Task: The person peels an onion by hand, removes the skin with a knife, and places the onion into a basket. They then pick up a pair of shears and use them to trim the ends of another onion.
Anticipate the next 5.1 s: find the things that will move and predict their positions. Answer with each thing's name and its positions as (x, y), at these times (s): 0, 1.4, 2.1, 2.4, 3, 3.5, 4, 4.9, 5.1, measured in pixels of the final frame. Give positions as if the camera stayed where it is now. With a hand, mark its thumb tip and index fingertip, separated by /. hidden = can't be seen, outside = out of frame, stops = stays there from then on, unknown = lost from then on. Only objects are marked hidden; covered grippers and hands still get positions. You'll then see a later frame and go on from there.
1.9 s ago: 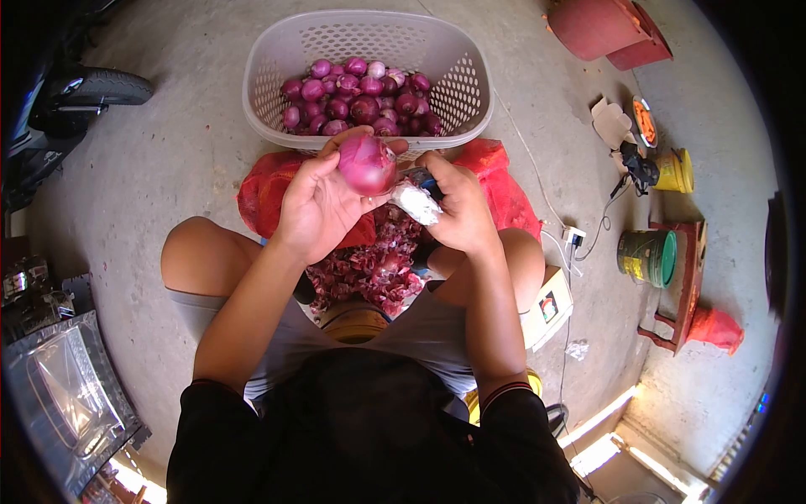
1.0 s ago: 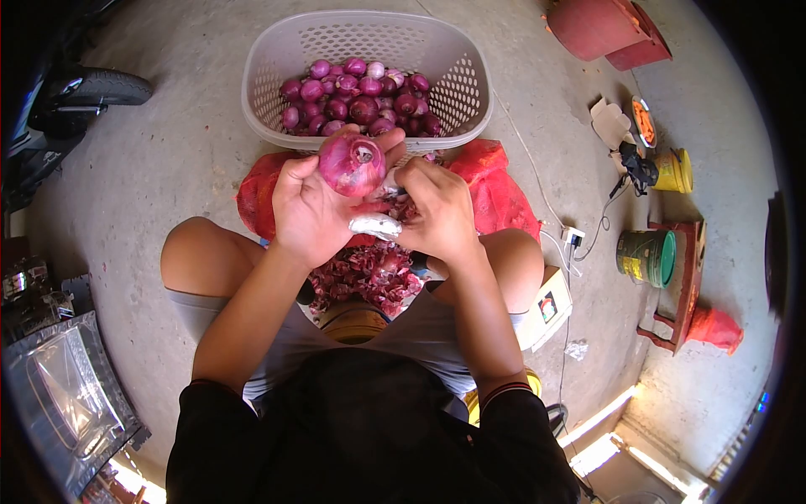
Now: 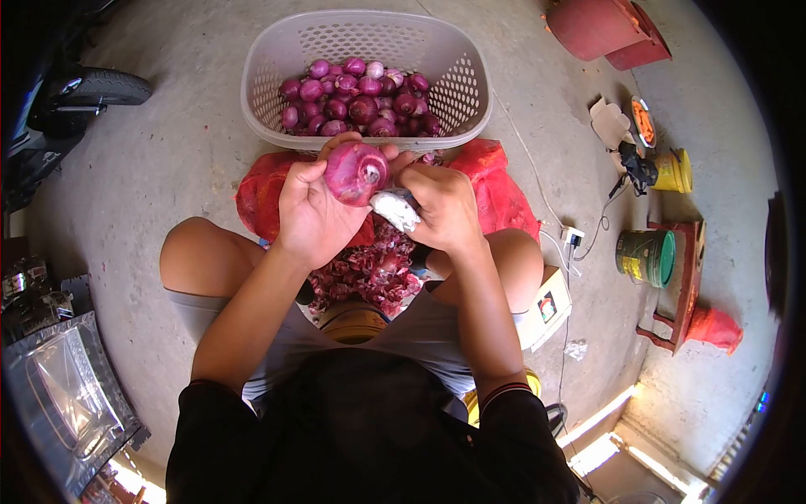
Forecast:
red onion: (355, 173) (355, 173) (349, 165) (353, 166) (356, 169) (347, 154) (353, 150) (367, 167) (366, 164)
blue-handled knife: (403, 193) (400, 193) (426, 192) (420, 195) (406, 219) (424, 196) (426, 190) (407, 179) (404, 181)
left hand: (316, 158)/(366, 131) (321, 159)/(357, 134) (316, 155)/(340, 130) (319, 154)/(340, 130) (323, 144)/(373, 145) (304, 135)/(355, 130) (315, 136)/(349, 121) (354, 152)/(371, 133) (349, 151)/(366, 133)
right hand: (387, 206)/(399, 188) (384, 207)/(401, 190) (376, 194)/(417, 160) (375, 193)/(415, 169) (372, 208)/(398, 195) (377, 199)/(415, 170) (383, 194)/(411, 158) (400, 204)/(408, 172) (400, 206)/(404, 175)

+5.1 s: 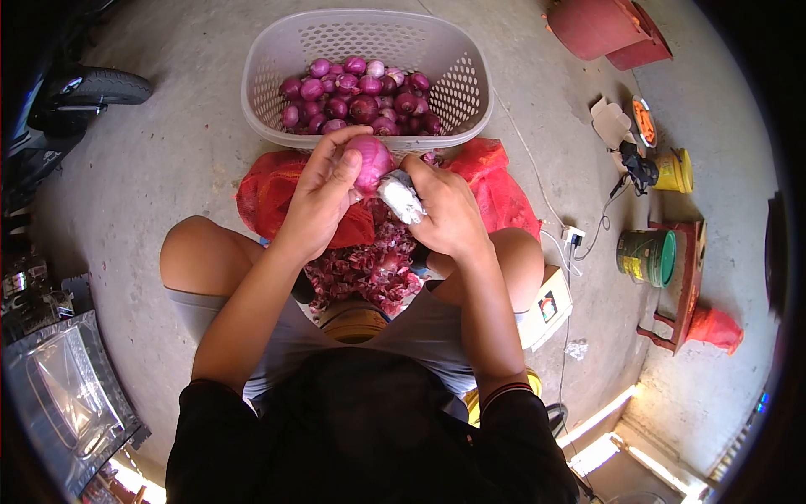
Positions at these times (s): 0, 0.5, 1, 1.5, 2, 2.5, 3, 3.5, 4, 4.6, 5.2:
red onion: (366, 163) (365, 162) (363, 159) (359, 158) (364, 157) (365, 157) (356, 147) (345, 154) (345, 153) (347, 158) (351, 167)
left hand: (349, 149)/(366, 131) (342, 143)/(362, 129) (349, 146)/(360, 130) (319, 133)/(363, 122) (325, 138)/(362, 120) (328, 142)/(362, 122) (323, 139)/(343, 124) (322, 139)/(343, 127) (315, 131)/(353, 127) (329, 142)/(349, 125) (346, 152)/(361, 141)
right hand: (400, 204)/(405, 173) (401, 199)/(413, 166) (395, 206)/(398, 177) (390, 198)/(398, 170) (388, 200)/(395, 162) (394, 196)/(394, 159) (394, 198)/(397, 161) (396, 192)/(397, 145) (406, 195)/(393, 149) (399, 204)/(395, 161) (397, 204)/(396, 161)

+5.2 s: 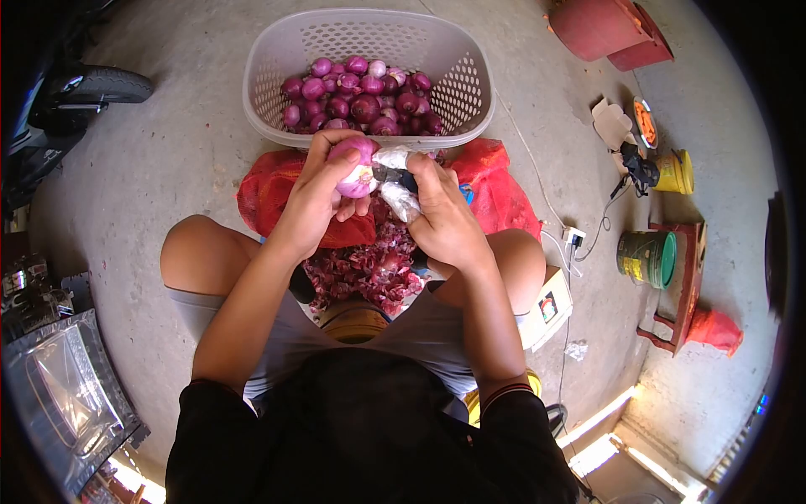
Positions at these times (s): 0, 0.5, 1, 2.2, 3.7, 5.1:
blue-handled knife: (405, 178) (403, 177) (404, 177) (424, 177) (415, 174) (413, 169)
left hand: (348, 152)/(363, 141) (340, 146)/(358, 139) (339, 148)/(360, 133) (322, 140)/(349, 121) (332, 143)/(358, 127) (321, 133)/(370, 138)
right hand: (399, 204)/(398, 161) (395, 203)/(384, 156) (389, 192)/(381, 155) (412, 193)/(415, 139) (409, 197)/(394, 146) (411, 178)/(406, 146)

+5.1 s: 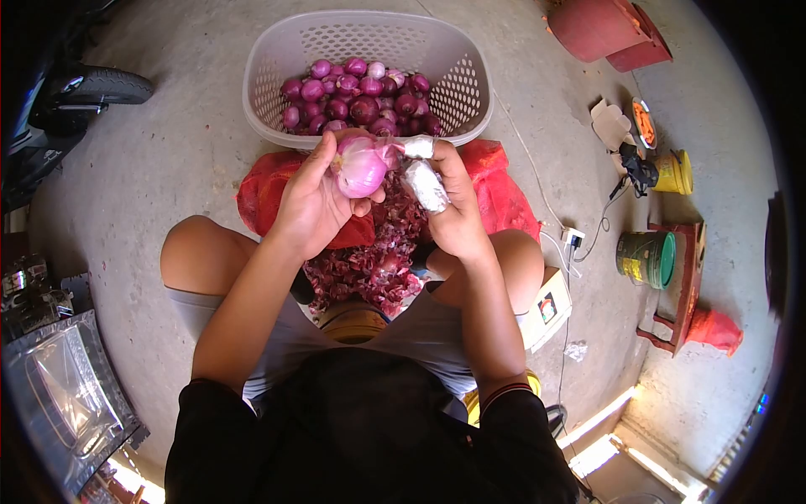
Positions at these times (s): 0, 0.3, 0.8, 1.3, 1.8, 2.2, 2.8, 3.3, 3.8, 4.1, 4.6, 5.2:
red onion: (358, 166) (350, 166) (345, 166) (350, 177) (355, 179) (353, 182) (356, 183) (354, 185) (356, 186) (355, 188) (358, 191) (363, 190)
blue-handled knife: (411, 169) (424, 166) (423, 186) (409, 188) (416, 195) (412, 191) (432, 173) (411, 192) (420, 177) (415, 197) (422, 180) (434, 174)
left hand: (320, 134)/(368, 139) (323, 133)/(365, 139) (323, 139)/(360, 142) (333, 147)/(373, 155) (336, 149)/(375, 158) (339, 152)/(378, 162) (337, 160)/(375, 159) (337, 154)/(374, 161) (330, 166)/(379, 160) (338, 165)/(374, 154) (347, 182)/(376, 165) (362, 188)/(373, 159)
right hand: (409, 178)/(404, 147) (419, 175)/(414, 145) (402, 204)/(410, 157) (390, 203)/(392, 166) (394, 213)/(398, 161) (396, 210)/(389, 170) (412, 189)/(417, 146) (389, 211)/(387, 166) (397, 191)/(404, 150) (390, 207)/(394, 161) (404, 199)/(401, 156) (410, 188)/(412, 150)

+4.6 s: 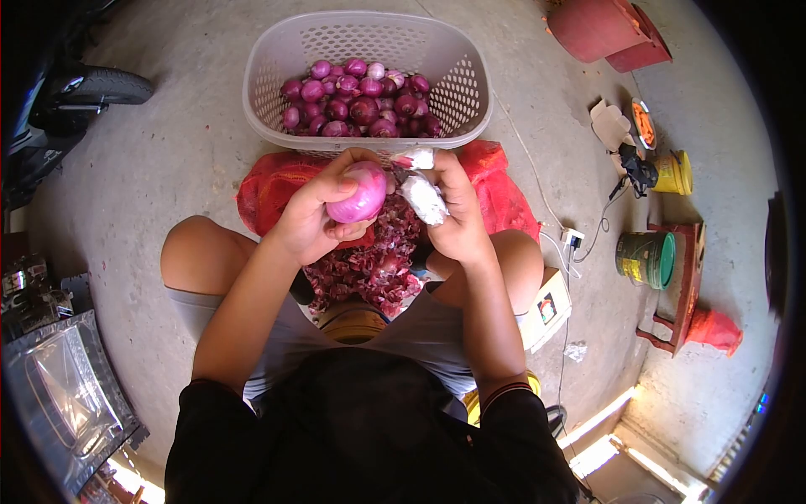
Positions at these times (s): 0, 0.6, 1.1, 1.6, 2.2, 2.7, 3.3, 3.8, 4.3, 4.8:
red onion: (358, 192) (363, 190) (335, 145) (288, 122) stops
blue-handled knife: (422, 180) (433, 175) (450, 210) (423, 193) (422, 192) (422, 198) (402, 206) (439, 242) (435, 234) (426, 235)
left hand: (347, 182)/(376, 165) (362, 188)/(372, 159) (338, 132)/(332, 122) (392, 183)/(393, 168) (382, 204)/(387, 199) (443, 317)/(437, 298) (415, 232)/(422, 234) (450, 290)/(443, 272) outside outside
right hand: (403, 199)/(401, 157) (410, 189)/(412, 150) (408, 204)/(415, 179) (408, 202)/(411, 156) (408, 203)/(419, 159) (408, 208)/(413, 166) (479, 311)/(494, 268) (440, 301)/(459, 255) (435, 284)/(451, 245) (431, 282)/(445, 242)

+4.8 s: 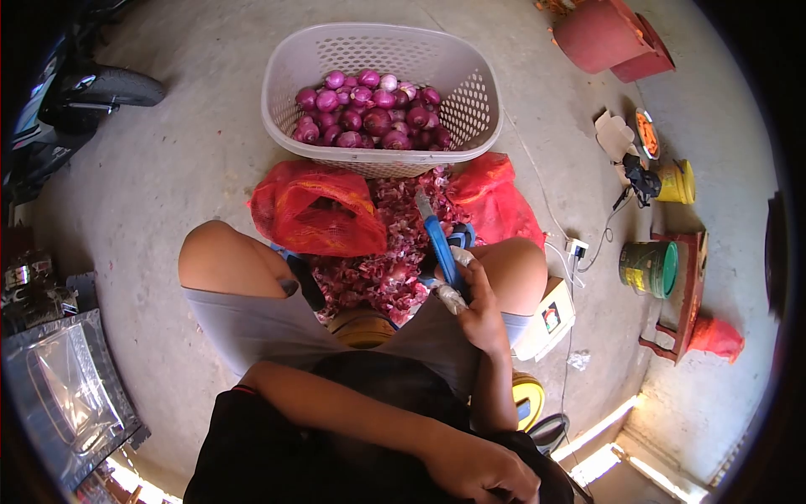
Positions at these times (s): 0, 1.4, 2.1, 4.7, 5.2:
blue-handled knife: (440, 244) (425, 247) (420, 253) (414, 257) (414, 257)
right hand: (444, 290)/(458, 252) (434, 294)/(449, 257) (429, 294)/(447, 260) (425, 297)/(437, 261) (425, 297)/(439, 260)

